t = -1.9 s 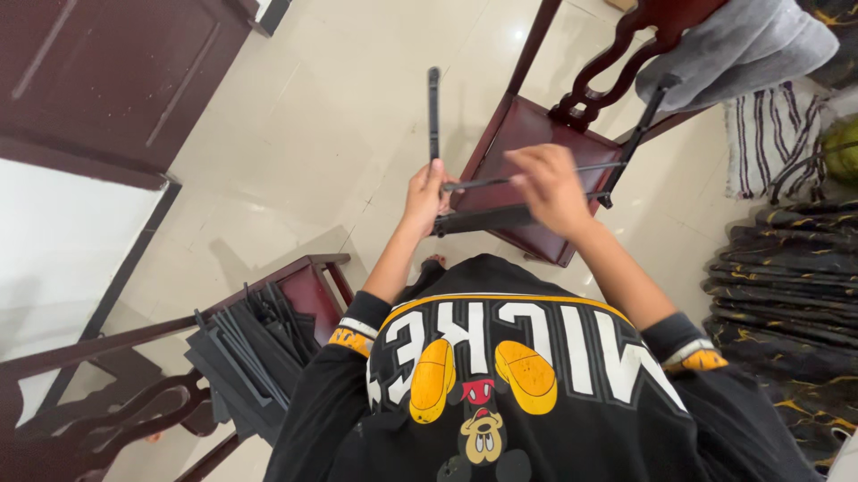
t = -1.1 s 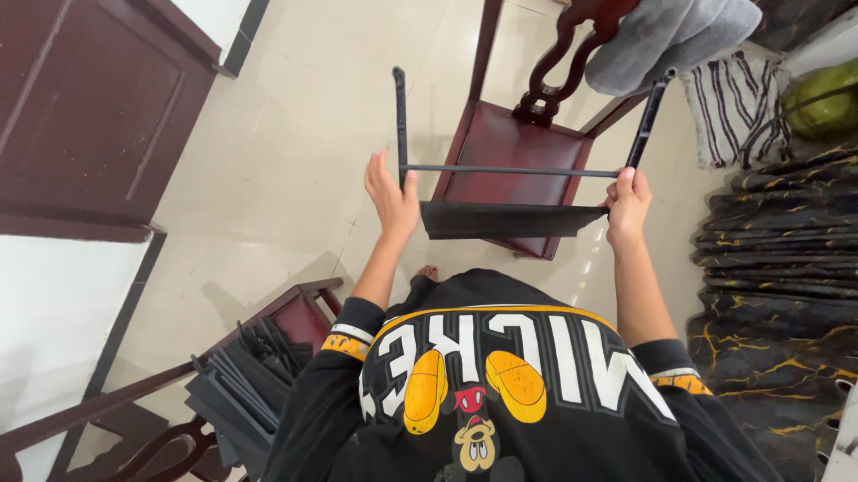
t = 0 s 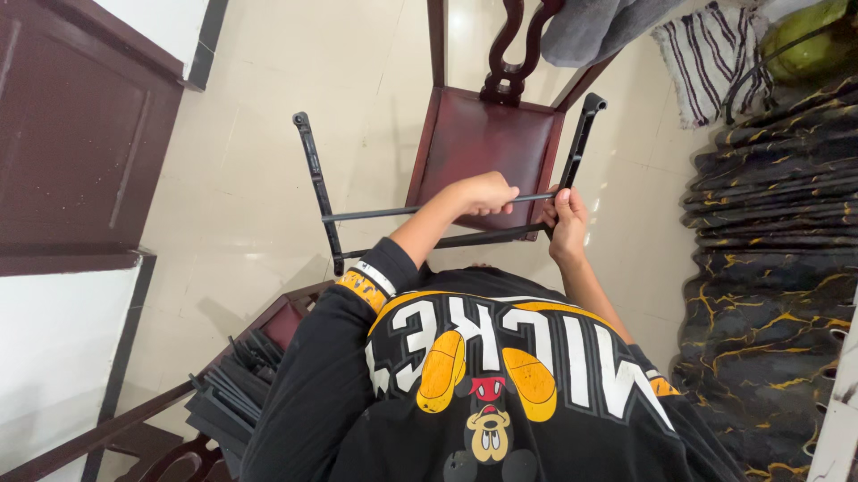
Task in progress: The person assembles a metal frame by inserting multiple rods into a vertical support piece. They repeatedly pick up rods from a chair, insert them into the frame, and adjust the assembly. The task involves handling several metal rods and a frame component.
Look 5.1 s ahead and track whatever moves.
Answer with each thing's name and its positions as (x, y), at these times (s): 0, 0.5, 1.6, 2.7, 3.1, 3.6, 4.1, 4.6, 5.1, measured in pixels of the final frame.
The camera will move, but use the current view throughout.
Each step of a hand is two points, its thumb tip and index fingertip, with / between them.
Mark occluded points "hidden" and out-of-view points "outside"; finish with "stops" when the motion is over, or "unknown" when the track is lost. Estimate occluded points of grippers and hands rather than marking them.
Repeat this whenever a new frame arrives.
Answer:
thin dark metal rod: (440, 208) (425, 166) (334, 269) (153, 454) (145, 413) (160, 444) stops
black plastic side bracket: (319, 191) (389, 99) (306, 119) (159, 230) (162, 218) (126, 255) (161, 263) (264, 228) (302, 281)
black plastic side bracket: (572, 161) (609, 164) (524, 141) (375, 200) (368, 206) (339, 201) (390, 174) (421, 213) (430, 288)
black fabric shelf sheet: (456, 241) (469, 216) (408, 204) (287, 290) (280, 279) (263, 302) (311, 299) (369, 293) (400, 320)
thin dark metal rod: (445, 242) (472, 196) (407, 195) (286, 266) (282, 265) (266, 287) (303, 286) (368, 285) hidden
left hand: (516, 189)/(506, 210) (499, 181)/(496, 175) (414, 256)/(411, 248) (218, 366)/(206, 356) (184, 371)/(160, 372) (185, 387)/(181, 374) (198, 325)/(209, 312) (291, 295)/(291, 285) (336, 318)/(324, 295)
right hand: (565, 186)/(551, 194) (597, 181)/(582, 191) (518, 163)/(507, 177) (377, 220)/(371, 237) (372, 224)/(366, 241) (346, 224)/(342, 240) (380, 221)/(404, 188) (316, 305)/(306, 289) (357, 290)/(364, 292)

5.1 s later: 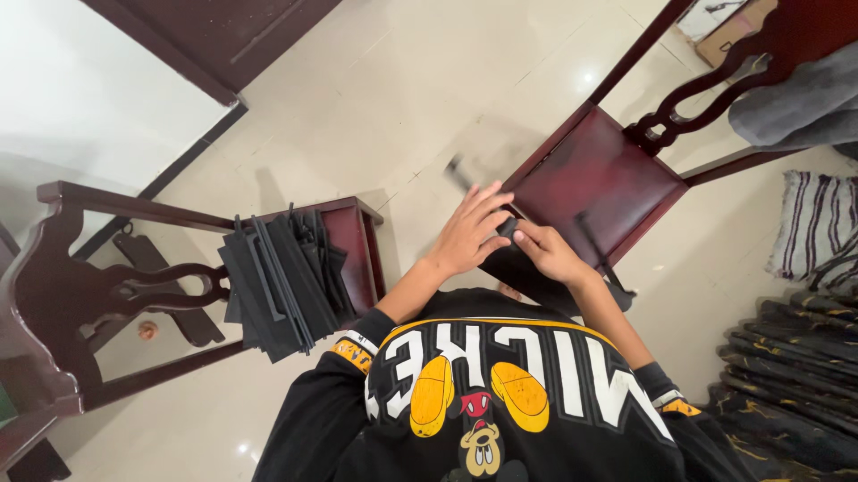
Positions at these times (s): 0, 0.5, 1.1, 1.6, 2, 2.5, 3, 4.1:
black plastic side bracket: (480, 198) (475, 223) (489, 215) (446, 243) (434, 200) (366, 255) (256, 242) (281, 275)
black plastic side bracket: (603, 258) (639, 244) (688, 223) (608, 239) (776, 214) (621, 143) (456, 127) (360, 72)
black fabric shelf sheet: (539, 278) (527, 279) (562, 251) (549, 260) (601, 256) (547, 240) (461, 224) (427, 162)
thin dark metal rod: hidden hidden (578, 247) (554, 255) (615, 248) (547, 224) (461, 215) (425, 157)
left hand: (510, 241)/(508, 216) (513, 252)/(516, 231) (497, 207)/(491, 222) (497, 230)/(483, 225) (447, 186)/(451, 206) (431, 225)/(425, 213) (316, 228)/(307, 231) (437, 211)/(439, 201)
right hand: (515, 233)/(514, 239) (511, 243)/(499, 248) (500, 221)/(499, 221) (495, 233)/(500, 236) (518, 227)/(523, 232) (489, 242)/(483, 238) (437, 257)/(429, 255) (436, 254)/(422, 244)

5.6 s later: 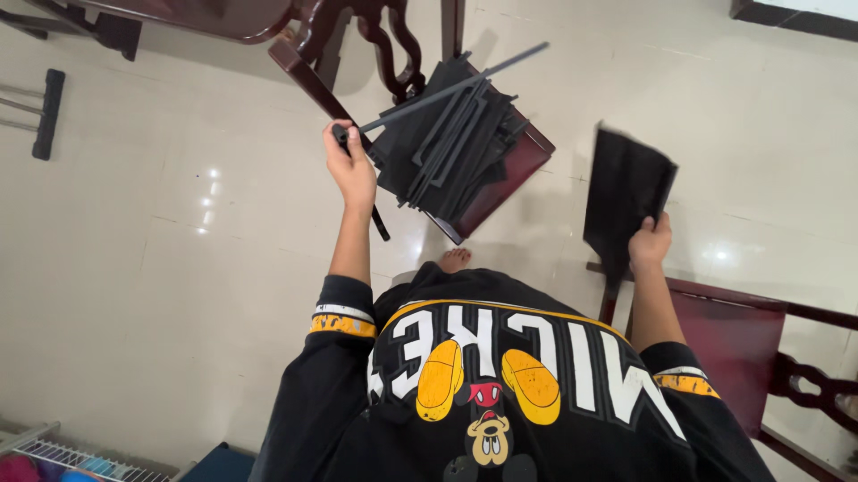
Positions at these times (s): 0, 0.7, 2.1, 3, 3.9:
black plastic side bracket: (362, 185) (308, 196) (420, 160) (356, 166) (422, 118)
black fabric shelf sheet: (626, 201) (461, 143) (425, 153) stops
thin dark metal rod: (453, 88) (378, 78) (546, 201) (481, 132) (480, 133)
left hand: (352, 127)/(350, 123) (319, 159)/(312, 155) (459, 152)/(455, 157) (302, 155)/(315, 149) (445, 133)/(429, 116)
right hand: (650, 215)/(651, 206) (500, 142)/(494, 130) (468, 177)/(471, 169) (465, 202)/(445, 189) (479, 180)/(480, 172)

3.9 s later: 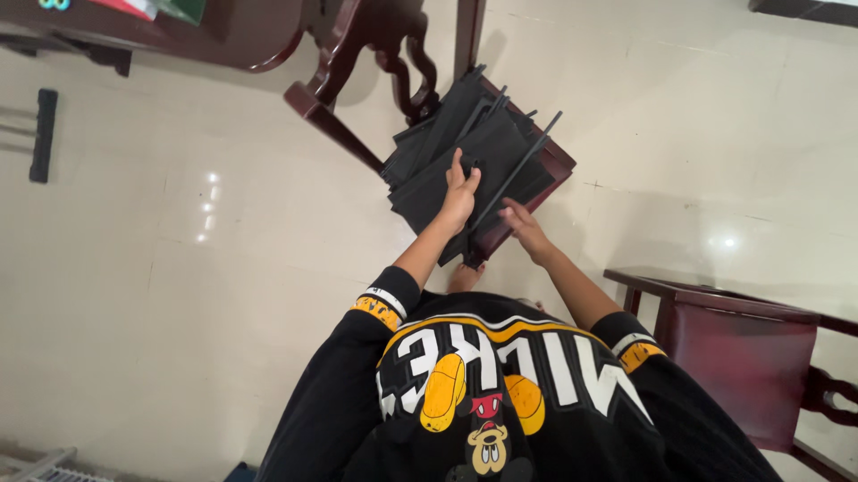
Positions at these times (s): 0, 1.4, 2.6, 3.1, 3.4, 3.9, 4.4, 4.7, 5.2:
black plastic side bracket: (469, 167) (451, 147) (463, 190) (463, 190) (463, 190) (463, 190) (442, 168) (432, 185) hidden
black fabric shelf sheet: (469, 181) (469, 181) (469, 181) (469, 181) (469, 181) (469, 181) (469, 181) (457, 219) (418, 208)
thin dark metal rod: (516, 171) (466, 175) (466, 175) (466, 175) (466, 175) (466, 175) (466, 175) (466, 175) hidden
left hand: (477, 167)/(457, 148) (436, 236)/(433, 226) (598, 308)/(604, 304) (664, 382)/(694, 365) (606, 306)/(621, 279) (522, 254)/(546, 262) (438, 201)/(431, 192) (423, 237)/(413, 218) (424, 261)/(395, 225)
right hand: (507, 211)/(506, 200) (496, 213)/(496, 201) (656, 329)/(632, 317) (668, 330)/(632, 300) (639, 291)/(607, 279) (530, 289)/(526, 258) (554, 276)/(567, 252) (509, 263)/(531, 253) (422, 219)/(425, 212)

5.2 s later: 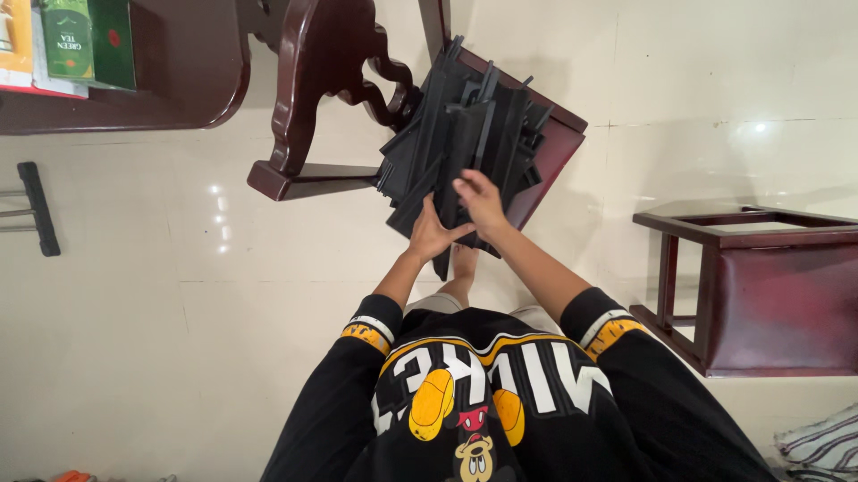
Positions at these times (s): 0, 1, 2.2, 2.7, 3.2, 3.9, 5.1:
black fabric shelf sheet: (459, 174) (447, 171) (446, 143) stops
black plastic side bracket: hidden (516, 183) (785, 247) (796, 256) (852, 279) (835, 331) (758, 239)
black plastic side bracket: hidden (533, 172) (779, 249) (811, 290) (849, 313) (824, 330) (740, 338)
left hand: (468, 225)/(433, 193) (442, 190)/(433, 184) (697, 233)/(683, 192) (739, 262)/(750, 253) (764, 271)/(780, 272) (764, 348)/(765, 331) (732, 242)/(715, 239)
right hand: (459, 182)/(461, 174) (521, 184)/(523, 171) (727, 267)/(729, 244) (788, 300)/(785, 275) (855, 342)/outside (785, 327)/(761, 323) (737, 328)/(725, 330)

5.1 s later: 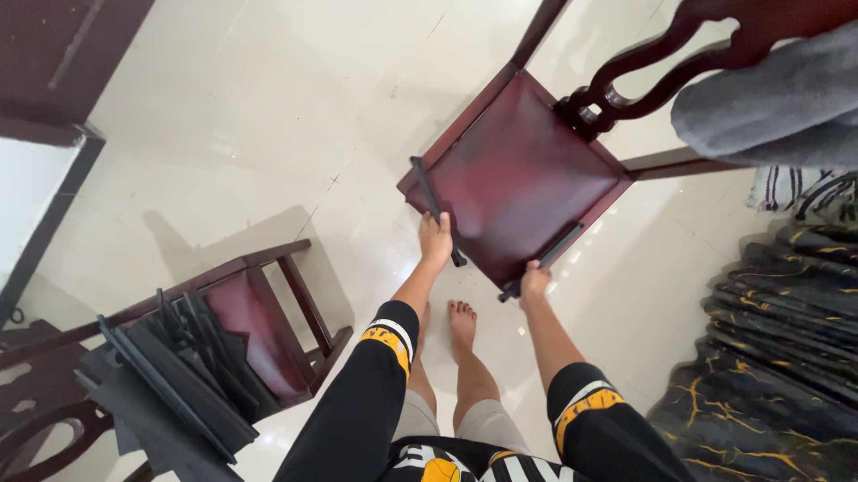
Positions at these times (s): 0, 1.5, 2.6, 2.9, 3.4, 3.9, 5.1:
black plastic side bracket: (437, 212) (479, 225) stops
black plastic side bracket: (543, 262) (552, 163) stops
left hand: (445, 210)/(442, 212) (458, 230)/(457, 224) (277, 419)/(276, 402) (227, 458)/(220, 437) (204, 463)/(178, 456) (211, 455)/(191, 460) (199, 437)/(191, 443)
right hand: (535, 253)/(535, 258) (508, 213)/(514, 183) (322, 431)/(300, 413) (276, 467)/(255, 450) outside/(233, 479) outside/(261, 473) outside/(279, 464)

